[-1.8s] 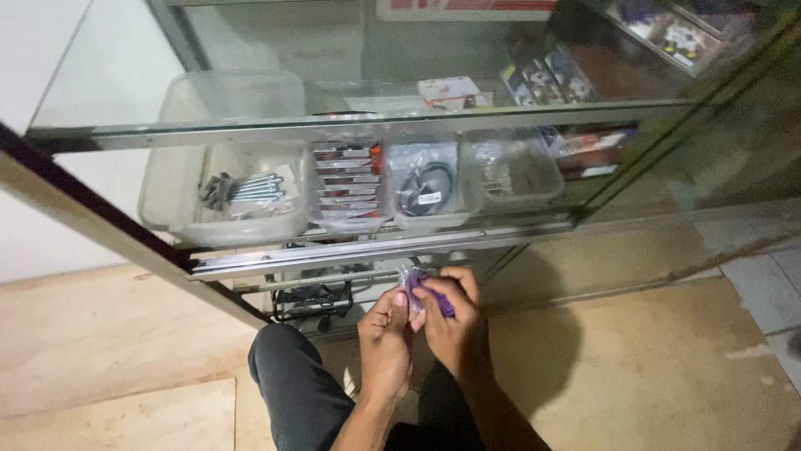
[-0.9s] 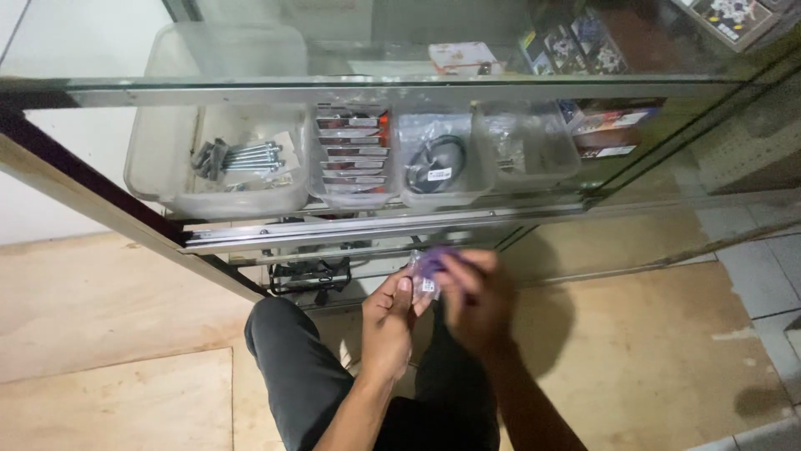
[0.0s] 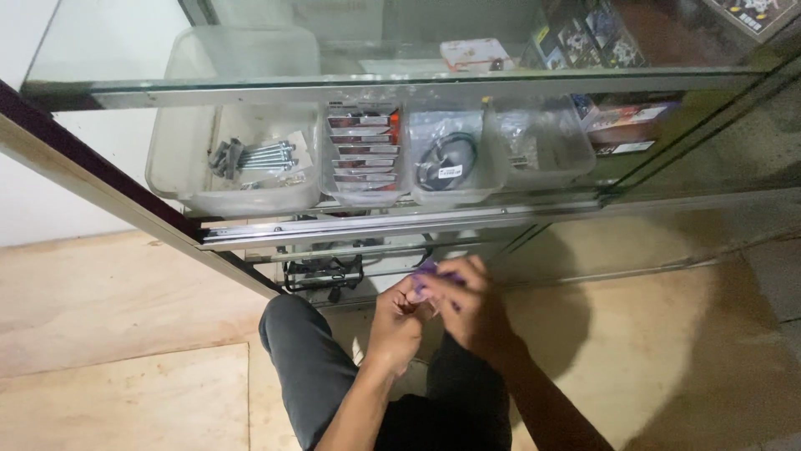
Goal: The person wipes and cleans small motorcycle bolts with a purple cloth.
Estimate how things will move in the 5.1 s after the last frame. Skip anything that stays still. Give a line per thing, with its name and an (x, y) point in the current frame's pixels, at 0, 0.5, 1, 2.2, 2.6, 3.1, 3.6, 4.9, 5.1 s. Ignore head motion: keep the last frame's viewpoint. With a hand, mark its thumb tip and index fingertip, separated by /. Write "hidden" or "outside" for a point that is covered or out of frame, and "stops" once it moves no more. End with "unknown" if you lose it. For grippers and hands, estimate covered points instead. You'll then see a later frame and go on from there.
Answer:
small clear plastic packet of bolts: (423, 296) (440, 314) (437, 323) (417, 283) (418, 288) (416, 285) (407, 276) stops
purple cloth: (433, 279) (436, 294) (427, 304) (467, 277) (474, 258) (442, 279) (429, 278) (423, 287) (426, 314)
left hand: (432, 305)/(436, 284) (436, 324)/(445, 296) (429, 334)/(442, 303) (428, 288)/(425, 273) (432, 288)/(433, 277) (421, 282)/(427, 284) (407, 280)/(424, 273) (382, 272)/(407, 265) (379, 271)/(407, 264)
right hand: (443, 287)/(436, 273) (449, 299)/(438, 301) (457, 308)/(431, 312) (468, 273)/(474, 262) (477, 253)/(476, 248) (441, 274)/(440, 261) (426, 279)/(425, 262) (416, 283)/(417, 268) (427, 314)/(423, 297)

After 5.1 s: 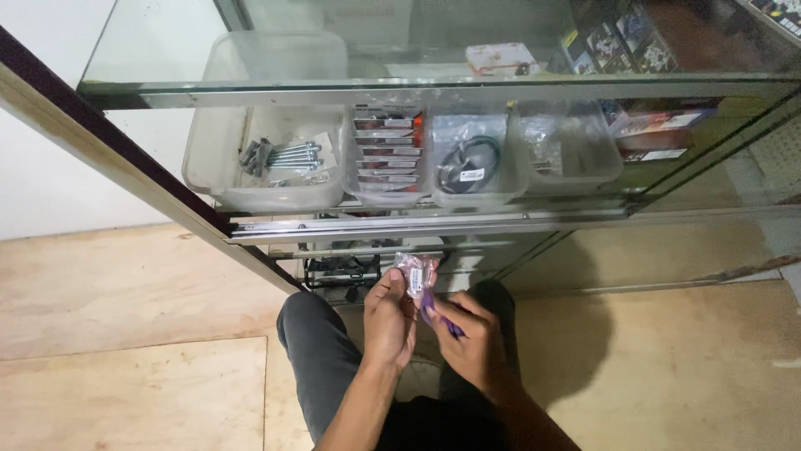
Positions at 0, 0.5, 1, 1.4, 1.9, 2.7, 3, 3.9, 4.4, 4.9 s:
small clear plastic packet of bolts: (416, 273) (442, 299) (433, 294) (419, 290) (415, 303) (429, 285) (435, 278) (444, 281) (438, 296) (446, 289)
purple cloth: (438, 312) (468, 317) (463, 299) (459, 288) (424, 287) (424, 278) (469, 256) (476, 250) (442, 298) (470, 248)
left hand: (392, 268)/(421, 261) (439, 308)/(453, 288) (411, 309)/(404, 271) (394, 285)/(419, 271) (392, 276)/(421, 269) (392, 257)/(420, 253) (404, 254)/(440, 253) (457, 298)/(463, 273) (445, 314)/(454, 300) (449, 304)/(460, 296)
right hand: (439, 311)/(436, 294) (474, 270)/(455, 289) (455, 290)/(445, 284) (453, 286)/(444, 288) (420, 310)/(415, 276) (428, 302)/(415, 278) (480, 291)/(467, 277) (469, 251)/(468, 241) (443, 304)/(437, 298) (465, 247)/(468, 241)

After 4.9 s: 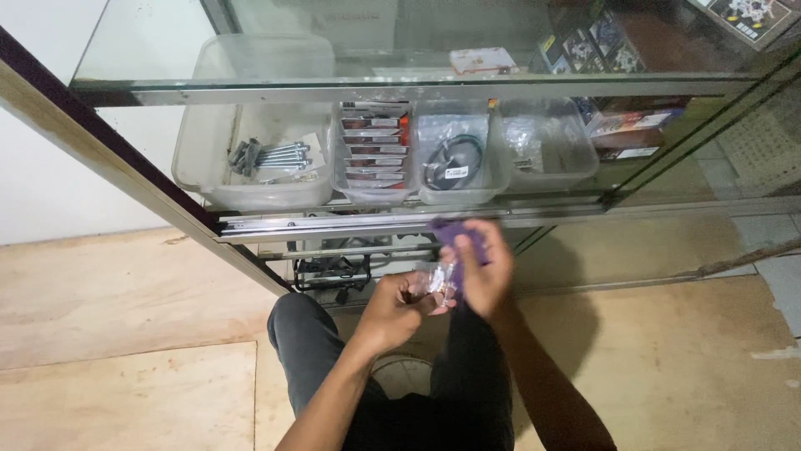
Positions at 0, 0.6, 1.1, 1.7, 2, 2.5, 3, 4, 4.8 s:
small clear plastic packet of bolts: (436, 283) (422, 297) (431, 291) (419, 293) (419, 284) (423, 273) (423, 274) (409, 270) (423, 265)
purple cloth: (458, 243) (423, 281) (436, 249) (431, 278) (441, 265) (464, 280) (446, 257) (430, 268) (467, 255)
left hand: (438, 298)/(449, 289) (426, 311)/(437, 304) (432, 304)/(449, 298) (423, 294)/(430, 290) (432, 288)/(441, 279) (420, 281)/(433, 270) (425, 282)/(435, 276) (409, 272)/(420, 268) (416, 274)/(422, 265)
right hand: (453, 242)/(456, 236) (424, 275)/(426, 268) (435, 248)/(445, 253) (434, 283)/(430, 270) (426, 262)/(440, 261) (449, 266)/(459, 262) (436, 240)/(445, 244) (417, 263)/(428, 264) (474, 227)/(472, 226)

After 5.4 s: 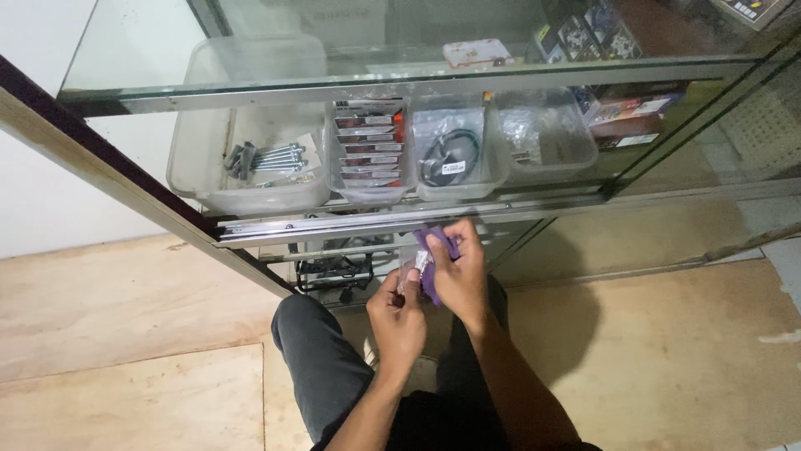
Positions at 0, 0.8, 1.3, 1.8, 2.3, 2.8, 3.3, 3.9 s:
small clear plastic packet of bolts: (417, 266) (418, 263) (416, 269) (420, 271) (414, 256) (422, 261) (411, 262) (404, 255)
purple cloth: (436, 256) (437, 252) (466, 251) (445, 258) (432, 288) (457, 285) (439, 287) (424, 271)
left hand: (414, 274)/(419, 265) (417, 275)/(420, 276) (399, 261)/(404, 273) (403, 263)/(408, 275) (399, 263)/(409, 273) (398, 261)/(406, 271) (386, 261)/(400, 260) (386, 268)/(403, 273)
right hand: (432, 236)/(441, 236) (432, 240)/(441, 242) (470, 228)/(475, 229) (440, 241)/(449, 243) (421, 269)/(430, 274) (445, 265)/(458, 271) (432, 271)/(451, 283) (418, 260)/(430, 272)

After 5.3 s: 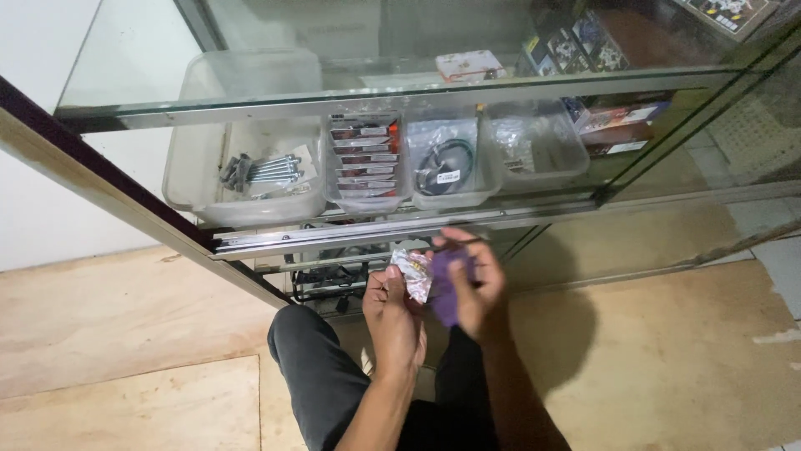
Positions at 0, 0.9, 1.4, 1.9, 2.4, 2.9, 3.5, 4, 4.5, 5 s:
small clear plastic packet of bolts: (413, 272) (427, 288) (423, 277) (414, 280) (422, 275) (428, 270) (429, 275) (443, 283) (429, 292) (426, 292)
purple cloth: (449, 282) (442, 267) (477, 263) (443, 277) (481, 265) (468, 262) (467, 269) (469, 282) (450, 286) (453, 286)
left hand: (389, 270)/(404, 275) (419, 274)/(424, 281) (409, 264)/(416, 274) (431, 283)/(432, 268) (433, 285)/(433, 272) (433, 288)/(424, 277) (424, 288)/(411, 269) (438, 295)/(426, 269) (431, 302)/(422, 269) (431, 294)/(424, 276)
right hand: (467, 258)/(465, 255) (427, 261)/(432, 258) (480, 244)/(475, 245) (429, 270)/(432, 265) (475, 259)/(476, 255) (463, 245)/(467, 244) (464, 249)/(467, 251) (456, 271)/(462, 271) (433, 280)/(437, 277) (441, 291)/(450, 286)

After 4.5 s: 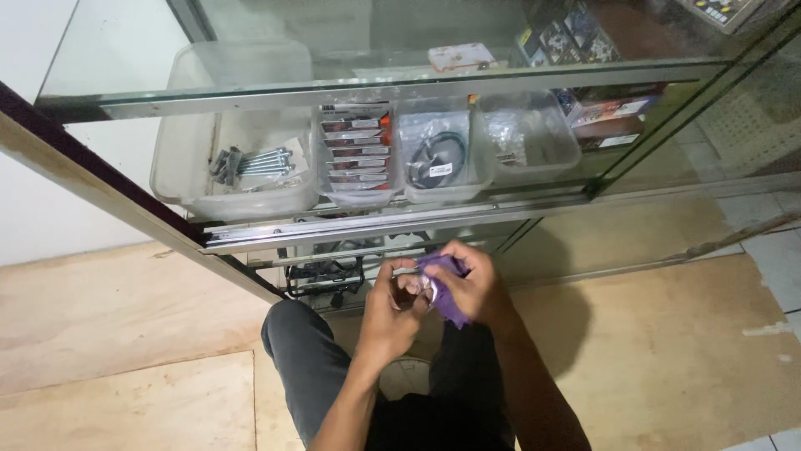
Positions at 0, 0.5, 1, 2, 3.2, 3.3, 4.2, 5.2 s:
small clear plastic packet of bolts: (424, 288) (421, 288) (412, 273) (419, 270) (404, 238) (407, 239) (413, 231) (415, 225)
purple cloth: (446, 282) (448, 282) (421, 307) (442, 269) (433, 272) (439, 269) (462, 225) (434, 247)
left hand: (426, 298)/(417, 265) (426, 291)/(418, 272) (398, 275)/(411, 276) (402, 264)/(423, 264) (382, 245)/(410, 230) (383, 243)/(409, 232) (391, 228)/(416, 225) (398, 232)/(420, 229)
right hand: (428, 276)/(432, 273) (436, 287)/(446, 282) (433, 314)/(430, 308) (431, 252)/(437, 237) (421, 256)/(427, 242) (431, 250)/(437, 238) (450, 209)/(455, 198) (437, 219)/(438, 204)

